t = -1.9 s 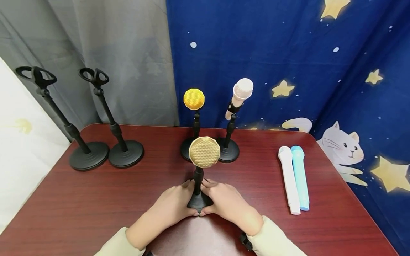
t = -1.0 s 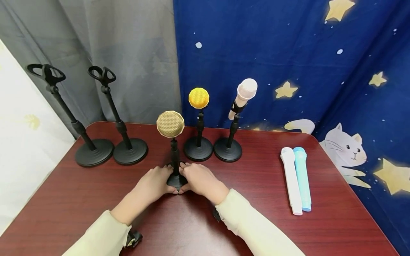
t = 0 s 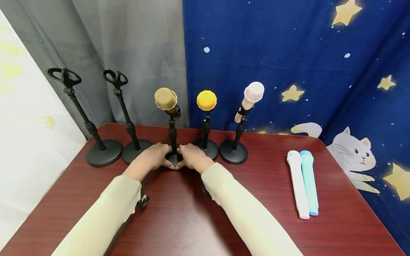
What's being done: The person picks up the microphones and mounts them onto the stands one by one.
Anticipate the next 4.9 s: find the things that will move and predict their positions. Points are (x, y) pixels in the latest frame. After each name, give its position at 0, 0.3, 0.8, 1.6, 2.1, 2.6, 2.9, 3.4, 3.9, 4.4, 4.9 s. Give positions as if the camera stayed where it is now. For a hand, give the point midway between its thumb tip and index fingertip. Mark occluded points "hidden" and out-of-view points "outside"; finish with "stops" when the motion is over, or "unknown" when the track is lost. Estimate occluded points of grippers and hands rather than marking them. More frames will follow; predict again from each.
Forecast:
white microphone: (299, 183) (299, 183) (299, 183) (299, 183) (299, 183) (299, 183) (299, 183) (299, 182) (300, 181) (298, 179) (292, 177)
left hand: (168, 164) (169, 159) (170, 154) (130, 128) (116, 115) (124, 108) (130, 114) (130, 119) (129, 122) (122, 123) (130, 124)
right hand: (171, 159) (171, 153) (173, 157) (247, 164) (284, 165) (293, 170) (292, 173) (288, 178) (288, 176) (288, 174) (282, 168)

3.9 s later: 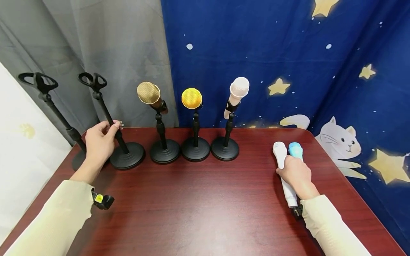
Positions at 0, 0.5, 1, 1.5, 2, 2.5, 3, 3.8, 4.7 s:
black microphone stand: (117, 132) (110, 133) (114, 136) (144, 149) (185, 159) (210, 159) (223, 163) (228, 164) (228, 164)
white microphone: (285, 174) (282, 172) (275, 171) (276, 163) (275, 152) (265, 132) (265, 114) (269, 112) (268, 105)
left hand: (114, 126) (106, 126) (114, 127) (148, 138) (190, 157) (216, 159) (229, 164) (233, 168) (232, 169)
right hand: (279, 169) (279, 167) (272, 162) (270, 154) (265, 145) (260, 133) (257, 120) (259, 120) (250, 101)

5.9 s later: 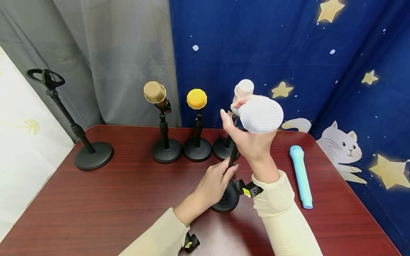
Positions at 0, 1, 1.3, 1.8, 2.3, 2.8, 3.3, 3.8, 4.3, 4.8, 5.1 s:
white microphone: (256, 114) (255, 122) (253, 122) (251, 122) (251, 122) (250, 122) (249, 124) (250, 124) (249, 123) (255, 119) (253, 119)
right hand: (229, 108) (224, 120) (235, 140) (226, 170) (217, 185) (219, 196) (217, 195) (216, 194) (216, 194) (215, 191) (215, 191)

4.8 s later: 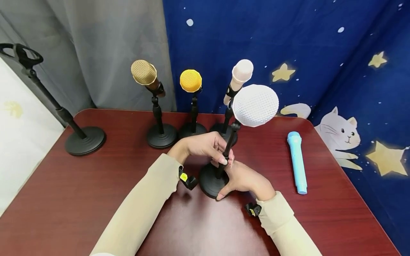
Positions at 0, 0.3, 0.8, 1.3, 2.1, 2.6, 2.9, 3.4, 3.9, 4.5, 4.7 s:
white microphone: (254, 105) (252, 106) (245, 105) (246, 105) (247, 106) (245, 105) (243, 106) (242, 105) (243, 105) (233, 136) (231, 141)

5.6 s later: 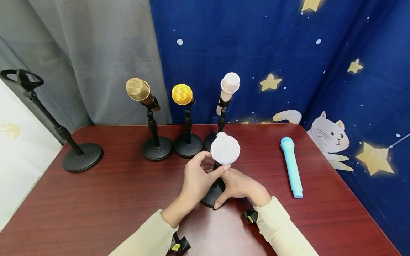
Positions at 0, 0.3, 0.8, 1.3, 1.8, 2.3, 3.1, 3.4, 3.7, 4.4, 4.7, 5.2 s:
black microphone stand: (217, 166) (217, 167) (217, 167) (217, 167) (218, 167) (218, 167) (217, 167) (217, 167) (216, 167) (217, 168) (217, 168) (226, 169)
white microphone: (225, 149) (225, 148) (224, 148) (225, 149) (227, 149) (226, 149) (223, 147) (223, 148) (224, 148) (223, 148) (224, 148) (236, 150)
left hand: (219, 163) (218, 163) (219, 163) (219, 164) (219, 167) (219, 168) (220, 164) (219, 165) (220, 167) (216, 181) (209, 190) (214, 197)
right hand: (206, 190) (207, 192) (207, 191) (207, 193) (206, 191) (207, 191) (207, 191) (206, 191) (205, 189) (208, 196) (212, 197) (219, 200)

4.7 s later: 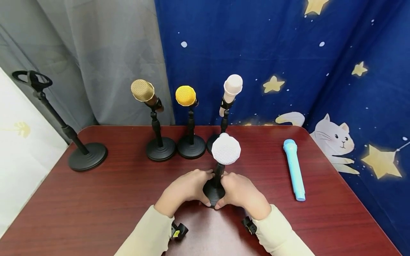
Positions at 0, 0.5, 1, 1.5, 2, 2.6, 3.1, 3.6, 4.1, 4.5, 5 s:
black microphone stand: (220, 169) (228, 170) (240, 166) (246, 158) (252, 147) (257, 135) (258, 127) (256, 121) stops
white microphone: (226, 149) (238, 151) (256, 146) (263, 137) (271, 123) (273, 110) (273, 101) (270, 95) stops
left hand: (211, 191) (216, 198) (227, 193) (234, 186) (240, 176) (244, 159) (244, 150) (243, 143) (246, 155) (212, 156) (129, 138)
right hand: (214, 198) (221, 200) (231, 196) (236, 189) (243, 176) (247, 164) (249, 154) (248, 147) (252, 143) (262, 142) (279, 145)

